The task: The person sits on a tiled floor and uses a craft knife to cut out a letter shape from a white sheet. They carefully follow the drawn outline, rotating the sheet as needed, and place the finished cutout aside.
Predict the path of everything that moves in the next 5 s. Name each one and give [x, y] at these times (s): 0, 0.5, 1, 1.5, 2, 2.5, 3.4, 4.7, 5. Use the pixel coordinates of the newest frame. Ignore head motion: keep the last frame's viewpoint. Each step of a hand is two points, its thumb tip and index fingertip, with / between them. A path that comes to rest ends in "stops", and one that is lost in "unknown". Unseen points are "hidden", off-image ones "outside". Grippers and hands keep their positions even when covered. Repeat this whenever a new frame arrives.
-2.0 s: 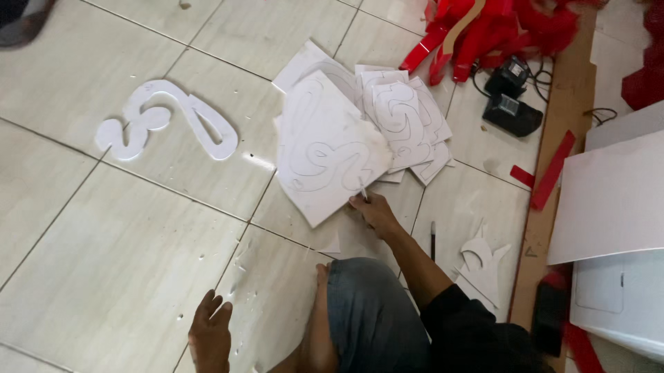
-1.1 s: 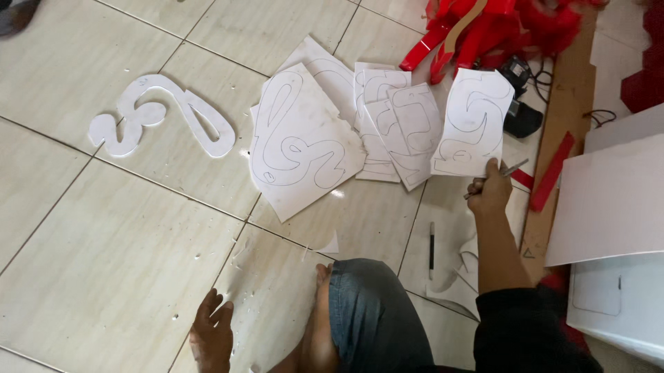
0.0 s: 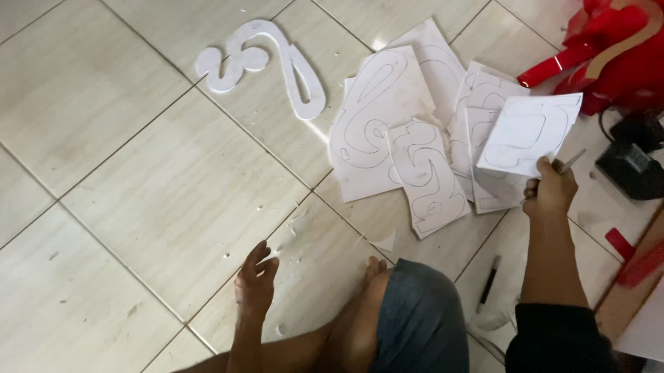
small white foam sheet with letter outline: [529, 135] [199, 234] [198, 261] [195, 262] [195, 259] [175, 243] stops
craft knife: [569, 164] [255, 217] [282, 194] [243, 220] [233, 219] [229, 216] stops
left hand: [274, 260]/[265, 243] [164, 261]/[143, 229] [180, 260]/[177, 226] [231, 283]/[212, 231] [225, 281]/[214, 227] [219, 269]/[207, 226] [222, 273]/[207, 227] stops
right hand: [542, 159]/[548, 167] [252, 231]/[258, 217] [273, 200]/[275, 193] [250, 229]/[246, 214] [237, 228]/[232, 215] [234, 224]/[228, 212] [236, 220]/[228, 215] [238, 224]/[229, 221] [240, 227]/[232, 221]

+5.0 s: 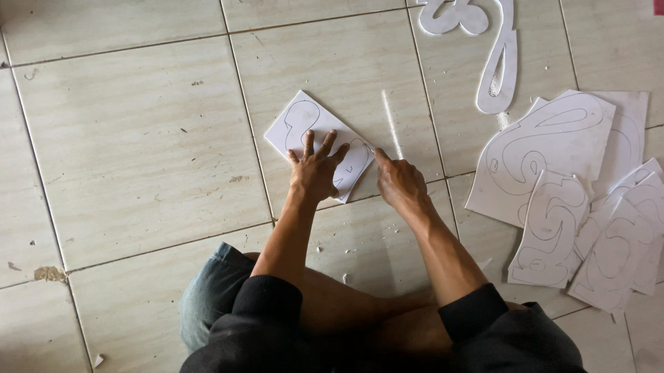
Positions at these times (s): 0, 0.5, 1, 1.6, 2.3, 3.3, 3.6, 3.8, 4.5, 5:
small white foam sheet with letter outline: [320, 145] [321, 145] [322, 151] [324, 153] [328, 158] [329, 162] [330, 166] [331, 168] [331, 165] [331, 160]
craft knife: [375, 151] [375, 156] [379, 152] [379, 155] [383, 156] [383, 162] stops
left hand: [333, 200]/[346, 149] [334, 201]/[347, 149] [324, 192]/[351, 142] [328, 204]/[349, 139] [344, 207]/[348, 139] [349, 208]/[348, 141] [352, 211]/[346, 144] [356, 212]/[345, 144] [362, 204]/[342, 140] [362, 198]/[339, 134]
right hand: [385, 169]/[376, 159] [381, 177]/[375, 167] [394, 170]/[380, 162] [389, 173]/[381, 166] [387, 175]/[381, 165] [387, 180]/[382, 173] stops

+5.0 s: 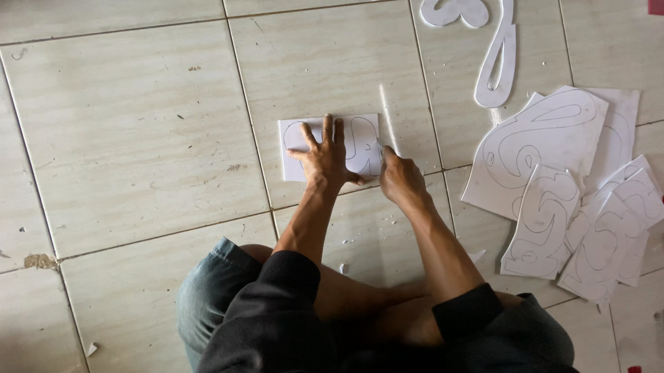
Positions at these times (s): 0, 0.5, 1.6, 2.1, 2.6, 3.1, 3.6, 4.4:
craft knife: [383, 150] [384, 158] [388, 177] [386, 187] [394, 175] [381, 142] [383, 147] [382, 174]
left hand: [360, 187]/[339, 122] [359, 188]/[338, 123] [362, 186]/[339, 122] [359, 187]/[339, 123] [362, 186]/[340, 120] [362, 185]/[339, 120] [364, 182]/[338, 119] [359, 200]/[347, 135]
right hand: [385, 166]/[380, 166] [386, 173]/[382, 163] [392, 194]/[392, 182] [389, 205]/[389, 190] [394, 193]/[395, 175] [383, 156]/[380, 143] [384, 169]/[380, 157] [369, 185]/[379, 176]

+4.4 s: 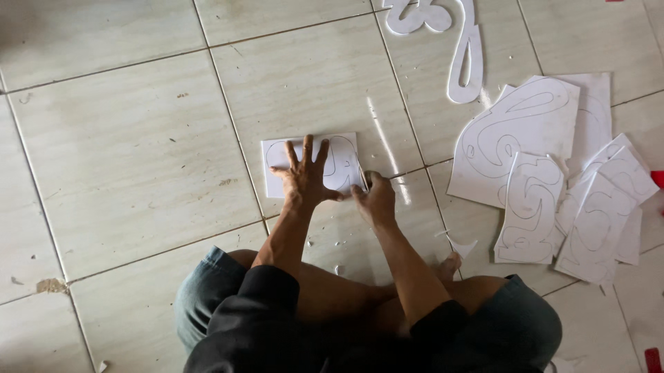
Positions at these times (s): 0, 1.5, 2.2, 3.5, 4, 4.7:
craft knife: [364, 176] [371, 157] [357, 164] [357, 168] [357, 169] [363, 181]
thin white foam strip: [362, 178] [415, 172] stops
left hand: [343, 201]/[325, 142] [324, 200]/[334, 162] [334, 216]/[329, 152] stops
right hand: [352, 187]/[362, 178] [374, 167]/[371, 157] [362, 175]/[355, 163] [366, 181]/[361, 182] [369, 185]/[364, 183] [370, 190]/[364, 190]

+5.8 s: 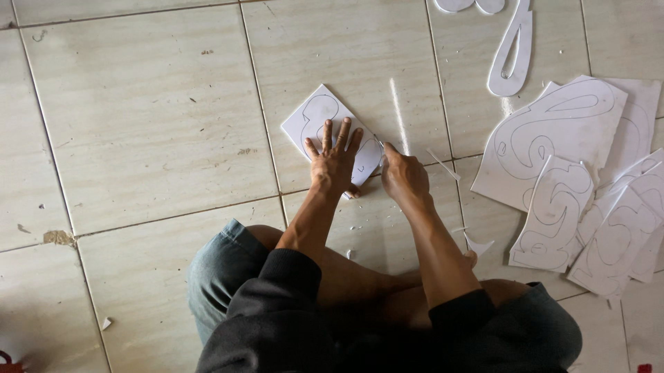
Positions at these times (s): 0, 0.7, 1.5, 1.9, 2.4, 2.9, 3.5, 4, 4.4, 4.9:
small white foam sheet with letter outline: [333, 139] [334, 137] [334, 137] [336, 138] [335, 136] [375, 97] [369, 103] [382, 113] [392, 108] [381, 108]
craft knife: [384, 146] [385, 150] [388, 155] [408, 152] [404, 143] [424, 118] [423, 128] [426, 132] [440, 130] [414, 131]
small white foam corner offcut: hidden hidden hidden hidden hidden [394, 128] [403, 132] [416, 126] [418, 136] [438, 151]
left hand: [357, 199]/[358, 132] [355, 199]/[357, 132] [358, 198]/[358, 131] [363, 195]/[359, 128] [362, 198]/[363, 130] [391, 171]/[384, 98] [351, 146]/[381, 112] [332, 150]/[333, 122] [385, 153]/[371, 120] [350, 154]/[366, 130]
right hand: [386, 161]/[382, 157] [392, 165]/[386, 164] [396, 176]/[389, 172] [394, 165]/[403, 149] [384, 152]/[396, 156] [404, 136]/[403, 130] [402, 142]/[410, 143] [415, 146]/[412, 140] [426, 147]/[423, 139] [407, 135]/[401, 140]

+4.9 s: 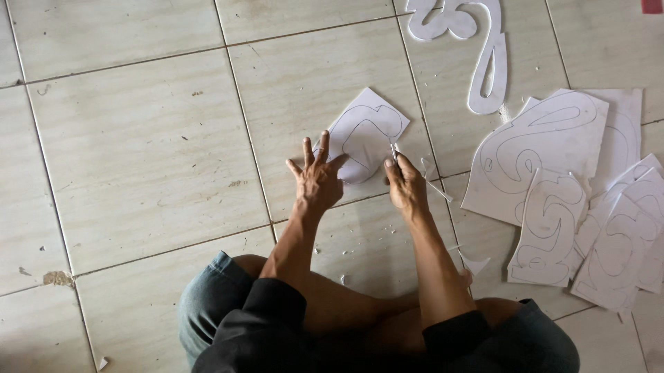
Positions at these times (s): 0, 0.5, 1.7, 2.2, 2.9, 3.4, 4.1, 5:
craft knife: [395, 155] [376, 158] [348, 159] [346, 160] [349, 166] [353, 170] [361, 178] [356, 163]
left hand: [335, 182]/[349, 158] [351, 192]/[334, 134] [344, 189]/[320, 137] stops
right hand: [388, 160]/[384, 165] [375, 164]/[373, 157] [351, 169]/[345, 159] [349, 173]/[343, 164] [358, 179]/[351, 168] [366, 185]/[357, 174] [372, 192]/[364, 183] [360, 177]/[354, 166]

